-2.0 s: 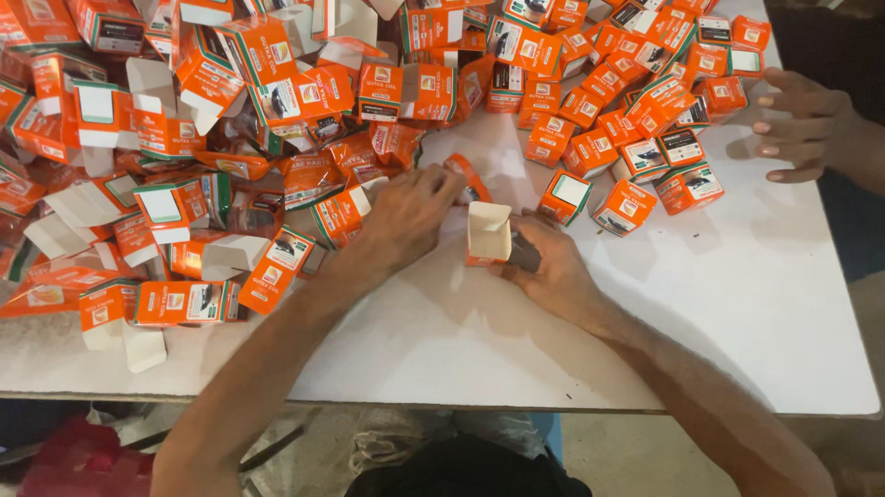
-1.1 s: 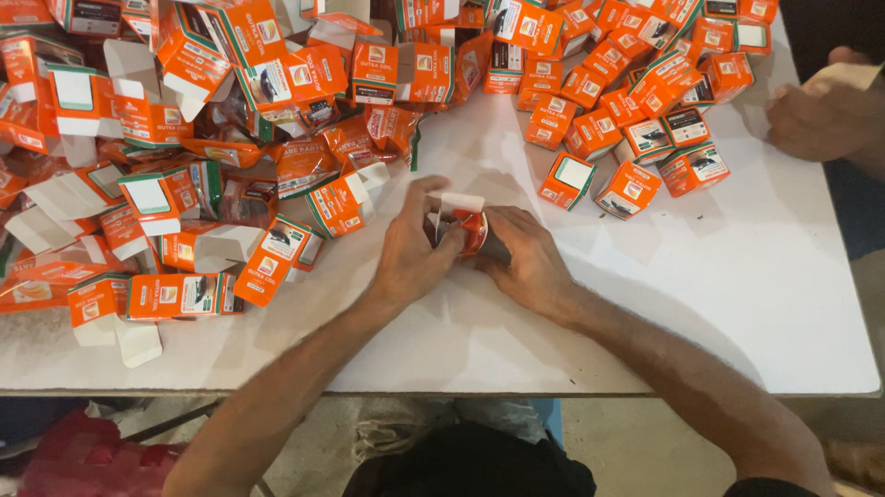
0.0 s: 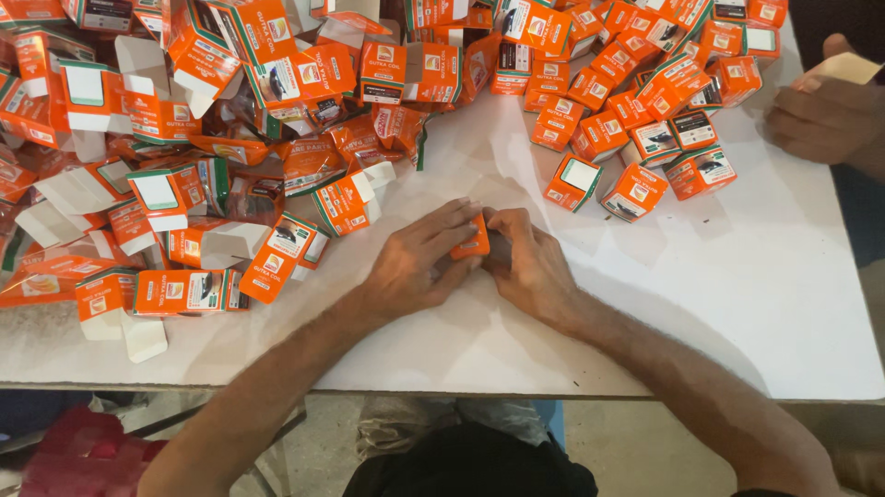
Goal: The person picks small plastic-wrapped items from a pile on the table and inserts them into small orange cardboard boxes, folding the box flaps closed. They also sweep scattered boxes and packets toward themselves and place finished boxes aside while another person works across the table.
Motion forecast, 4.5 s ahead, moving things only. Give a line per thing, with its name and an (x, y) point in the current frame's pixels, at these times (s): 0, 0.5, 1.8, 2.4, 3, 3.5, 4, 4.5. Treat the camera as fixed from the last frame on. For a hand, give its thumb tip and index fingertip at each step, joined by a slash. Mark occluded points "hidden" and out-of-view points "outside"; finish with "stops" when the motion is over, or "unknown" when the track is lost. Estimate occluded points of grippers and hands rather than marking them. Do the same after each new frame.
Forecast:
orange cardboard box: (470, 236) (477, 236) (563, 120) stops
orange cardboard box: (346, 203) (346, 203) (473, 233) (469, 229) (459, 227) (463, 230) (470, 232) (460, 233)
orange plastic-wrapped packet: (357, 142) (357, 142) (444, 236) (468, 240) (453, 229) hidden hidden hidden
left hand: (471, 266)/(471, 234) (452, 274)/(469, 254) (446, 264)/(431, 248) (463, 251)/(466, 229) (460, 228)/(465, 219) (457, 232)/(464, 206) (460, 254)/(463, 237) (438, 277)/(465, 247)
right hand: (485, 262)/(499, 222) (477, 269)/(476, 216) (478, 274)/(484, 221) (488, 273)/(480, 216) (484, 262)/(473, 220) (478, 263)/(475, 222) (479, 264)/(496, 224) (473, 262)/(463, 199)

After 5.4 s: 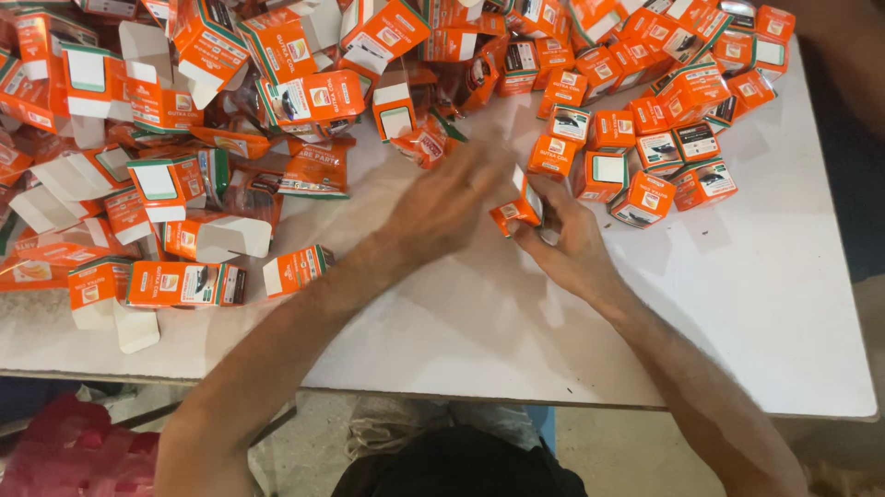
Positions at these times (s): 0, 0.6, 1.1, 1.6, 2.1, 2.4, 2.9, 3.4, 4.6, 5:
orange cardboard box: (517, 204) (480, 233) (473, 233) (472, 232) (472, 226) (467, 236) (471, 243) (472, 238) hidden hidden
orange cardboard box: hidden hidden hidden hidden hidden hidden (363, 177) (363, 177) (521, 206) (477, 240)
orange plastic-wrapped packet: (429, 141) (432, 227) (463, 261) (468, 243) (471, 233) (463, 235) hidden hidden hidden hidden
orange plastic-wrapped packet: (315, 168) (315, 168) (315, 168) (315, 168) (315, 168) (315, 168) (315, 168) (315, 168) (315, 168) (350, 180)
left hand: (480, 197)/(508, 180) (414, 254)/(422, 227) (467, 275)/(484, 240) (476, 249)/(466, 235) (471, 219)/(466, 208) (445, 216)/(461, 228) (469, 271)/(472, 239) (456, 271)/(465, 252) (425, 247)/(435, 212) (349, 192)/(354, 165)
right hand: (513, 226)/(521, 177) (480, 269)/(489, 222) (482, 275)/(480, 225) (475, 271)/(480, 226) (478, 268)/(498, 208) (479, 269)/(476, 230) (484, 269)/(498, 235) (481, 271)/(474, 249) (512, 238)/(543, 173) (478, 277)/(479, 225)

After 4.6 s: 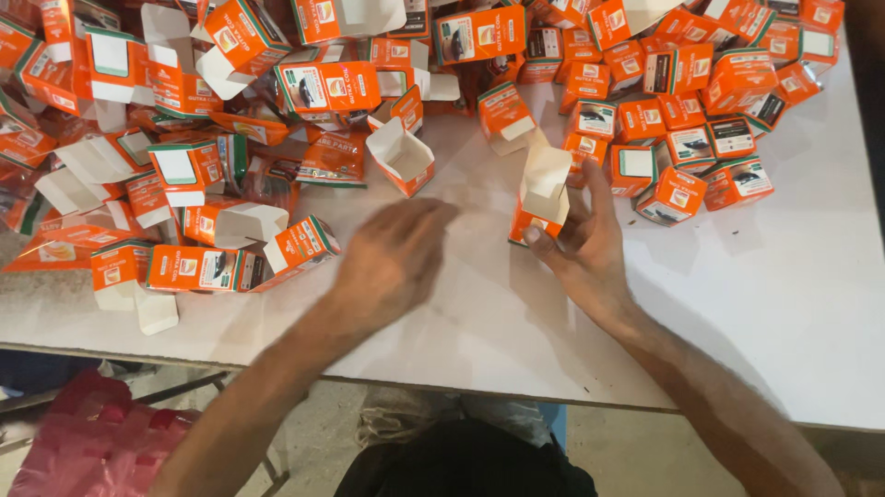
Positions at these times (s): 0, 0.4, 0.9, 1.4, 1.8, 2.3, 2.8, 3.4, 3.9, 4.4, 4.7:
orange cardboard box: (541, 200) (494, 234) (494, 240) (493, 234) (490, 236) (486, 228) (481, 238) (482, 253) (488, 247) (615, 155) (738, 124)
orange cardboard box: (402, 157) (402, 157) (402, 157) (402, 157) (402, 157) (402, 157) (433, 182) (471, 202) (479, 199) (489, 184) (527, 214)
orange plastic-wrapped packet: (332, 157) (367, 170) (461, 248) (492, 255) (494, 247) (484, 225) (479, 241) hidden hidden hidden hidden
left hand: (441, 239)/(453, 205) (365, 182)/(371, 155) (456, 270)/(430, 254) (466, 273)/(486, 247) (490, 249)/(481, 225) (479, 223)/(468, 197) (439, 204)/(436, 180) (478, 278)/(487, 244) (477, 286)/(472, 265) (480, 201)/(470, 185) (490, 173)/(494, 160)
right hand: (529, 233)/(564, 167) (493, 271)/(496, 219) (492, 276)/(498, 224) (497, 280)/(504, 227) (486, 278)/(499, 227) (491, 272)/(512, 215) (494, 275)/(487, 234) (503, 277)/(516, 241) (500, 279)/(495, 259) (610, 178)/(628, 158) (510, 243)/(530, 190)

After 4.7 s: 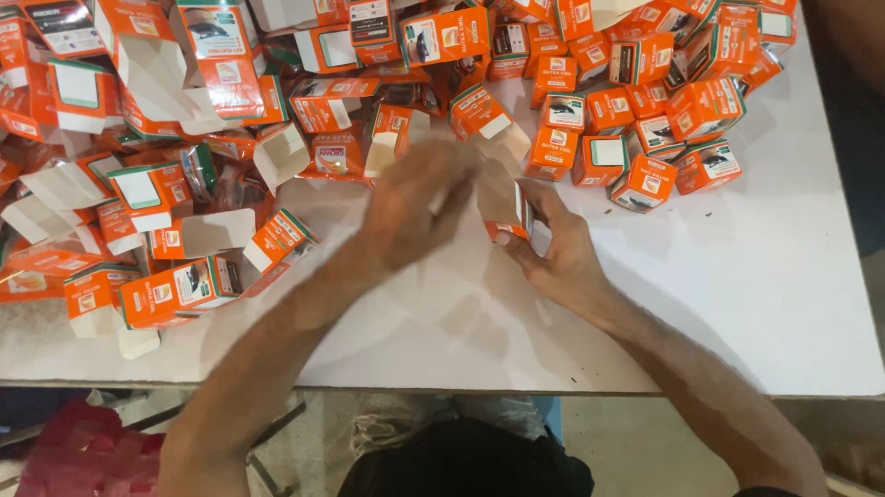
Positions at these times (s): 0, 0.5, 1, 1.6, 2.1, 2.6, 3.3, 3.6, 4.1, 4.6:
orange cardboard box: (505, 210) (489, 225) (486, 226) (485, 227) (482, 223) (478, 231) (471, 228) (471, 231) (474, 241) (472, 234)
orange plastic-wrapped packet: hidden hidden hidden (406, 96) (481, 238) (481, 231) (468, 229) (469, 235) hidden hidden
left hand: (466, 171)/(468, 158) (422, 87)/(426, 66) unknown
right hand: (492, 240)/(507, 185) (483, 255)/(495, 204) (480, 258)/(495, 212) (479, 264)/(492, 213) (476, 266)/(486, 217) (485, 267)/(496, 213) (486, 264)/(476, 215) (483, 264)/(473, 221) (485, 264)/(498, 224) (485, 267)/(486, 249)

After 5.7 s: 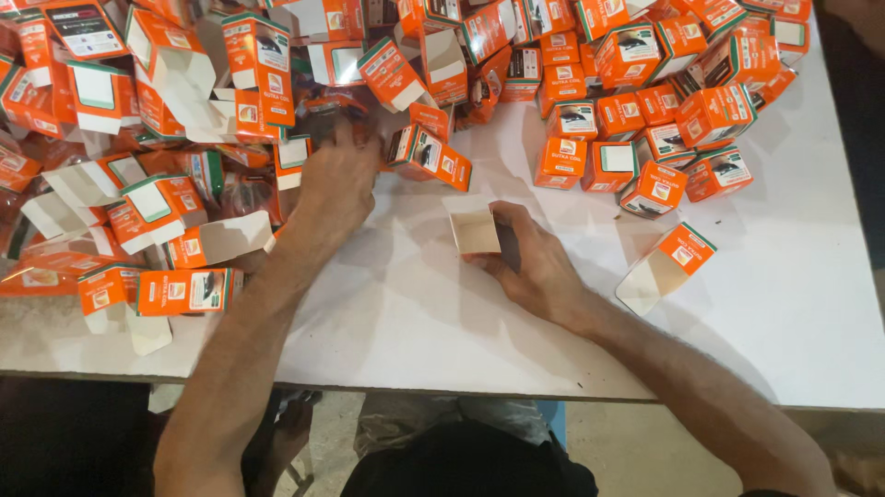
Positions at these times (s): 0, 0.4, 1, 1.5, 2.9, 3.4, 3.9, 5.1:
orange cardboard box: (476, 233) (475, 234) (468, 225) (470, 241) (455, 234) (465, 244) (563, 163) (638, 119)
orange cardboard box: (671, 264) (671, 264) (671, 264) (671, 264) (671, 264) (671, 264) (671, 264) (475, 236)
orange plastic-wrapped packet: (387, 191) (401, 203) (469, 257) (479, 245) hidden hidden hidden hidden
left hand: (374, 185)/(378, 138) (399, 220)/(396, 186) (461, 273)/(460, 227) (475, 228)/(465, 202) (458, 232)/(461, 210) (460, 260)/(456, 247) (445, 272)/(445, 239) (385, 197)/(391, 159)
right hand: (475, 260)/(493, 208) (478, 269)/(486, 215) (490, 263)/(486, 220) (479, 269)/(486, 217) (475, 267)/(470, 230) (476, 267)/(474, 231) (580, 194)/(587, 159) (475, 270)/(483, 221)

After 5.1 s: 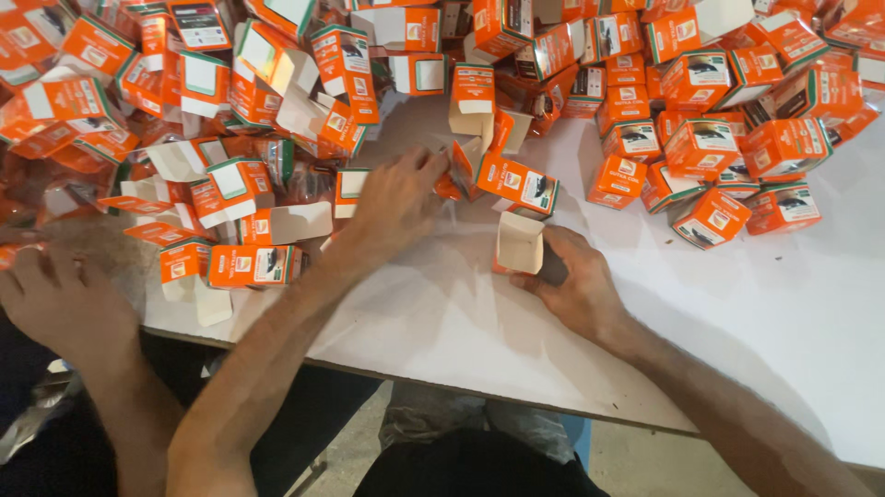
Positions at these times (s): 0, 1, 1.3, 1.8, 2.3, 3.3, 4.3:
orange cardboard box: (520, 246) (516, 229) (511, 241) (510, 245) (510, 241) (537, 237) (658, 122)
orange cardboard box: hidden (458, 170) (458, 170) (458, 170) (458, 170) (458, 170) (512, 249)
orange plastic-wrapped packet: (454, 173) (514, 235) (512, 255) (512, 249) hidden hidden hidden
left hand: (434, 201)/(444, 164) (517, 238)/(505, 198) (517, 245)/(515, 219) (513, 241)/(506, 213) (506, 235)/(517, 218) (485, 255)/(494, 217) (550, 136)/(567, 97)
right hand: (514, 280)/(527, 233) (515, 284)/(533, 231) (512, 284)/(528, 227) (514, 277)/(538, 226) (514, 279)/(521, 244) (543, 249)/(556, 233) (524, 291)/(528, 224)

